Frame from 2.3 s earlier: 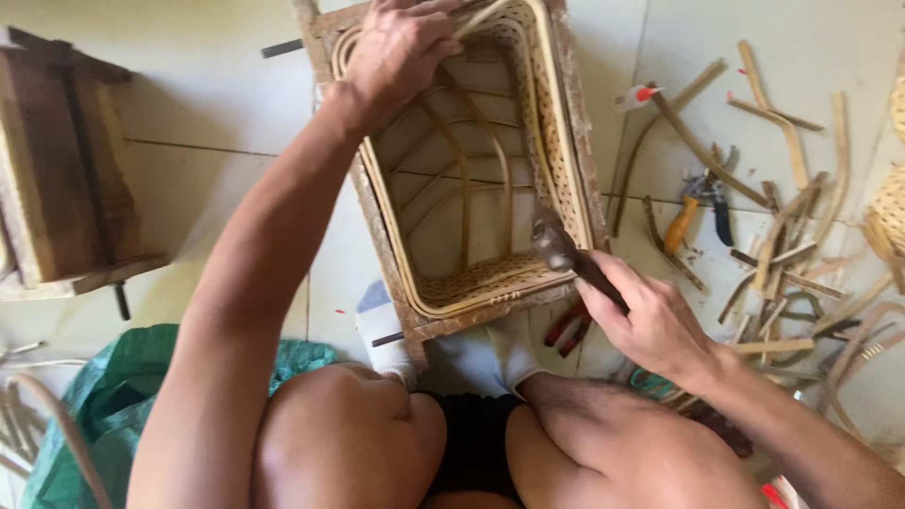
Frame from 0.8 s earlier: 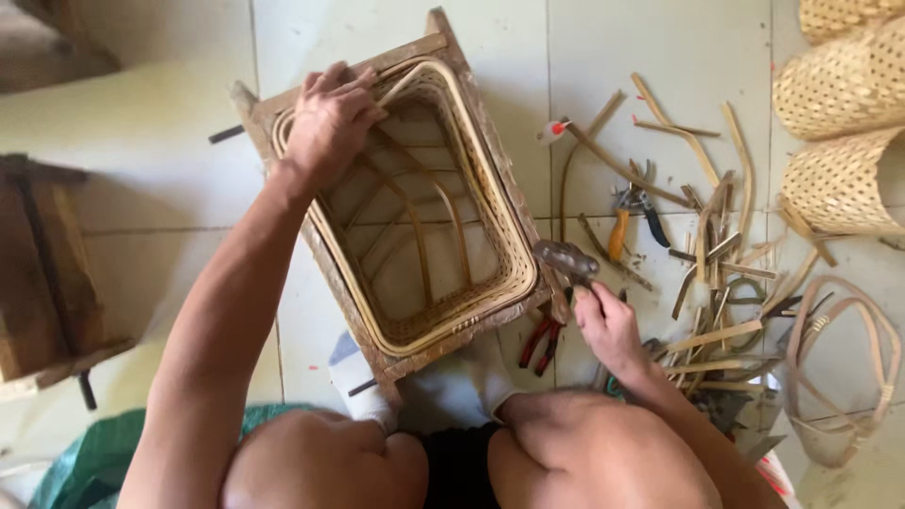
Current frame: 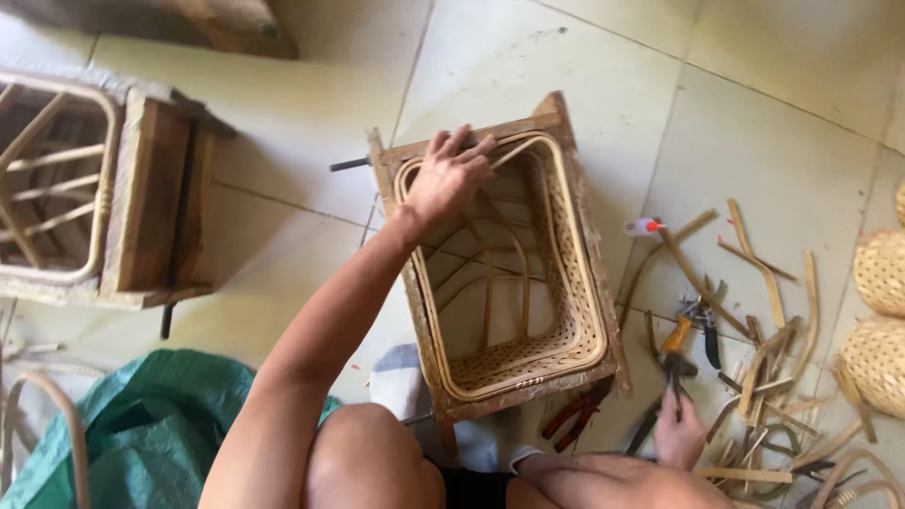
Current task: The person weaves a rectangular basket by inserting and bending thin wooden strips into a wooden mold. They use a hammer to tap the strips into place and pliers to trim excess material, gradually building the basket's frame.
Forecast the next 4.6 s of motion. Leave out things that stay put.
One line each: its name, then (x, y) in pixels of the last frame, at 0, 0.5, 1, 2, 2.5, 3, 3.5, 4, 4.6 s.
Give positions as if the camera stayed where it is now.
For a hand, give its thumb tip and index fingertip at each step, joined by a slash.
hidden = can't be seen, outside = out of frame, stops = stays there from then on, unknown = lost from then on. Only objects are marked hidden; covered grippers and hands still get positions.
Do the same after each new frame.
wooden mold with woven basket: (498, 266) (490, 262) (494, 260) (485, 246) (500, 230) (507, 244) (497, 243) (491, 244) (488, 249)
dark hammer: (674, 389) (644, 396) (650, 390) stops
yellow and black pruning shears: (692, 322) (692, 322) (692, 322) (692, 322) (692, 322) (692, 322) (669, 328) (506, 206) (501, 210)
left hand: (484, 170)/(484, 165) (476, 169)/(476, 168) (481, 168)/(484, 166) (487, 171)/(483, 161) (491, 162)/(485, 156) (481, 160)/(488, 150) (473, 149)/(478, 141) stops
right hand: (669, 388)/(675, 384) (675, 406)/(672, 416) (587, 261)/(575, 254) (496, 140)/(485, 157) (515, 151)/(503, 158) (661, 317)/(725, 311) (638, 326)/(634, 309) (487, 231)/(490, 221) (487, 234)/(484, 215)

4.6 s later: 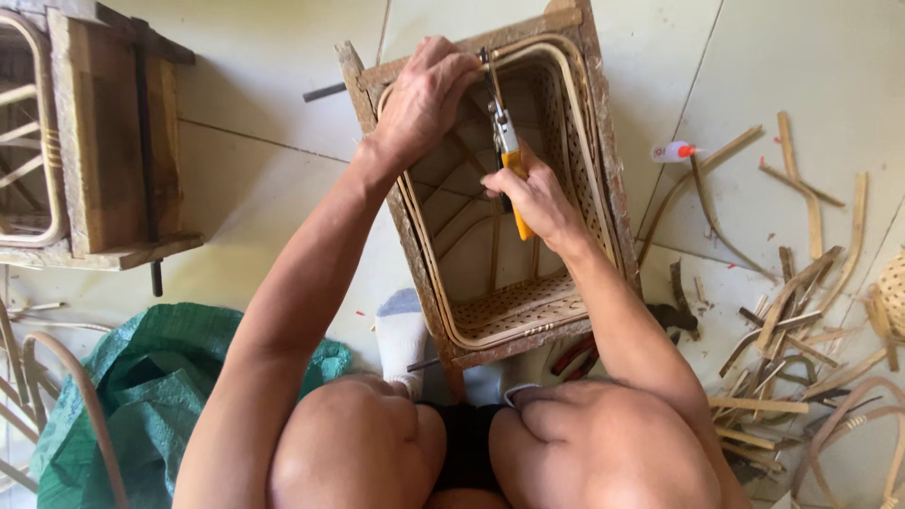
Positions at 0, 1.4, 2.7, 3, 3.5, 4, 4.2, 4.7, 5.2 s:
yellow and black pruning shears: (506, 148) (724, 306) (712, 312) stops
left hand: (473, 75)/(475, 63) (482, 92)/(478, 81) (468, 93)/(459, 65) (466, 97)/(458, 67) (473, 100)/(475, 81) (475, 100)/(470, 85) (476, 101)/(467, 89) (474, 102)/(465, 97) (478, 106)/(470, 98)
right hand: (491, 177)/(488, 153) (701, 312)/(741, 312) (494, 80)/(489, 98) (477, 63)/(479, 80) (491, 64)/(496, 68) (484, 64)/(492, 75) (540, 41)/(510, 61) (511, 54)/(507, 74) (494, 78)/(493, 77)

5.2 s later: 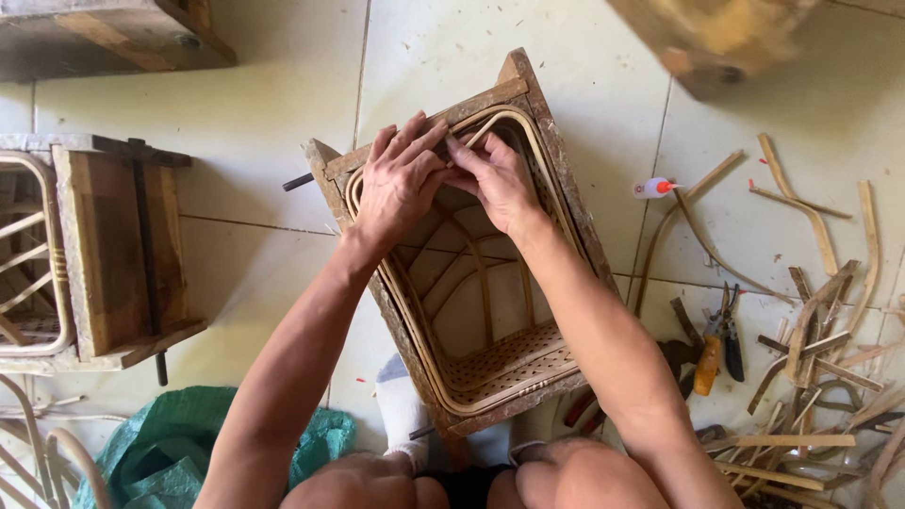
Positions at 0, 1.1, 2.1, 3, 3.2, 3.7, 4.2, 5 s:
wooden mold with woven basket: (470, 262) (478, 262) (482, 244) (484, 252) (485, 259) (494, 267) (493, 261) (492, 258)
left hand: (445, 173)/(436, 168) (447, 168)/(444, 163) (448, 163)/(441, 158) (447, 160)/(442, 155) (448, 158)/(442, 154) (450, 168)/(445, 131) (451, 162)/(449, 131) (452, 154)/(452, 131)
right hand: (457, 146)/(457, 144) (466, 258)/(471, 268) (395, 273)/(374, 250) (398, 272)/(387, 265) (405, 257)/(395, 240) (572, 214)/(538, 197) (568, 220)/(539, 204) (447, 249)/(467, 222)

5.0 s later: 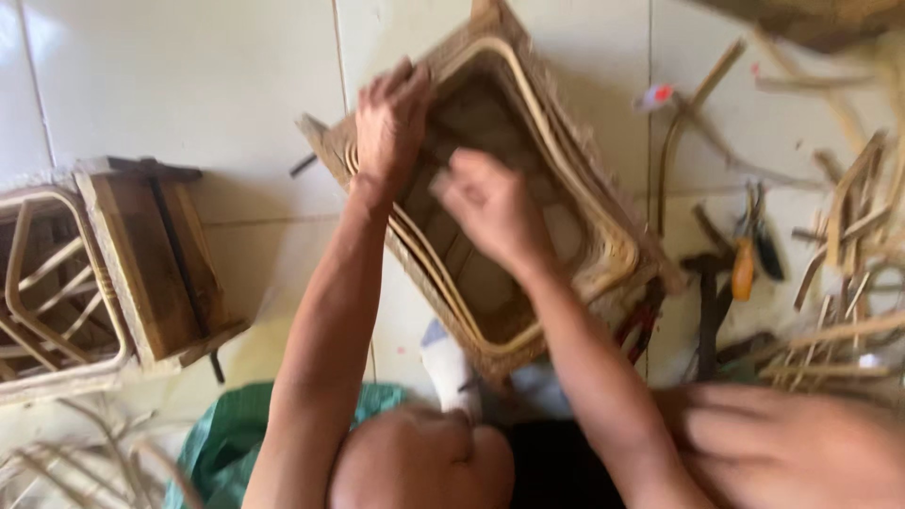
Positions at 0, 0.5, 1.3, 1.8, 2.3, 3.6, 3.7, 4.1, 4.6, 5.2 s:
wooden mold with woven basket: (488, 198) (480, 206) (465, 199) (456, 201) (454, 198) (470, 197) (471, 194) (470, 199) (492, 218) (428, 210)
dark hammer: (707, 304) (707, 304) (707, 304) (707, 304) (707, 304) (707, 304) (707, 304) (707, 304) (707, 304) (689, 296)
long curved rattan strip: (738, 158) (729, 160) (716, 162) (793, 165) (556, 155) (525, 175) (525, 171) (528, 179) (447, 157) (447, 157)
left hand: (428, 98)/(423, 74) (420, 100)/(416, 78) (410, 96)/(410, 83) (397, 104)/(399, 86) (400, 98)/(396, 80) (406, 99)/(424, 67) (405, 99)/(425, 68) (415, 100)/(423, 55) (421, 152)/(374, 156) (315, 214)/(268, 216)
right hand: (437, 189)/(453, 160) (452, 90)/(429, 42) (677, 135)/(689, 120) (768, 4)/outside (505, 46)/(490, 16) (438, 110)/(429, 91) (439, 110)/(430, 91) (440, 129)/(443, 97) (603, 350)/(600, 331) (673, 305)/(699, 286)

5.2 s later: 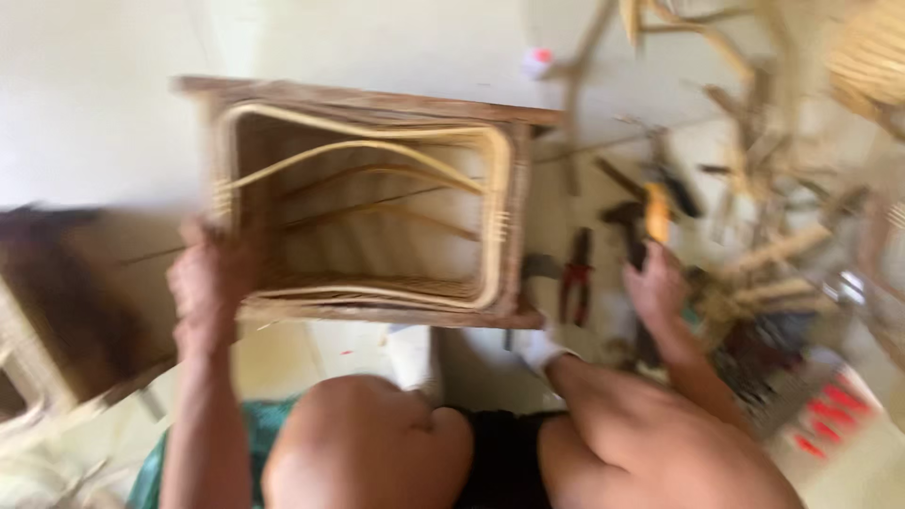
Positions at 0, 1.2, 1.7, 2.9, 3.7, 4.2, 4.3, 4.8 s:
wooden mold with woven basket: (365, 208) (395, 196) (394, 199) (385, 214) (390, 214) (391, 204) (396, 204) (399, 206)
dark hammer: (636, 254) (335, 255) (265, 187) (230, 118) (201, 200) (248, 298) (239, 311) (244, 300)
left hand: (245, 227)/(197, 237) (264, 223)/(201, 211) (271, 215)/(208, 213) (271, 212)/(245, 226) (264, 208)/(238, 216) (279, 209)/(262, 214) (275, 209)/(262, 216) (274, 198)/(250, 189)
right hand: (626, 266)/(647, 243) (317, 217)/(304, 246) (285, 209)/(303, 211) (245, 124)/(258, 123) (225, 199)/(233, 187) (284, 304)/(263, 276) (276, 318)/(249, 286) (281, 310)/(266, 281)

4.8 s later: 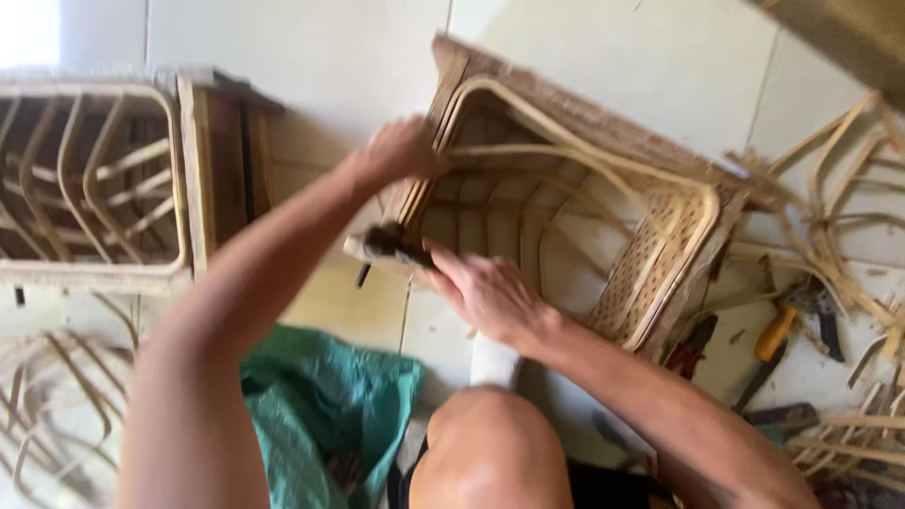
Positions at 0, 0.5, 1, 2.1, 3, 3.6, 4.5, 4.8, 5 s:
wooden mold with woven basket: (552, 219) (556, 217) (544, 225) (513, 215) (529, 222) (517, 220) (532, 217) (530, 214) (525, 213)
dark hammer: (417, 256) (783, 341) (697, 338) (767, 351) (762, 367) stops
red-handled pliers: (690, 349) (690, 349) (690, 349) (690, 349) (700, 363) (761, 388) (733, 350) stops
small glue bottle with red nozzle: (730, 171) (730, 171) (730, 171) (730, 171) (730, 171) (730, 171) (764, 206) (794, 246) (812, 238)
left hand: (443, 162)/(423, 144) (542, 293)/(567, 256) (554, 364)/(566, 335) (681, 206)/(667, 143) (698, 204)/(683, 151) (680, 191)/(658, 137) (673, 190)/(662, 141) (685, 187)/(663, 137) (683, 185)/(660, 137)
right hand: (437, 278)/(432, 244) (806, 379)/(807, 351) (734, 385)/(738, 357) (788, 371)/(808, 361) (675, 379)/(709, 373) (731, 397)/(727, 403) (757, 216)/(777, 206) (772, 236)/(796, 233) (794, 266)/(844, 257)

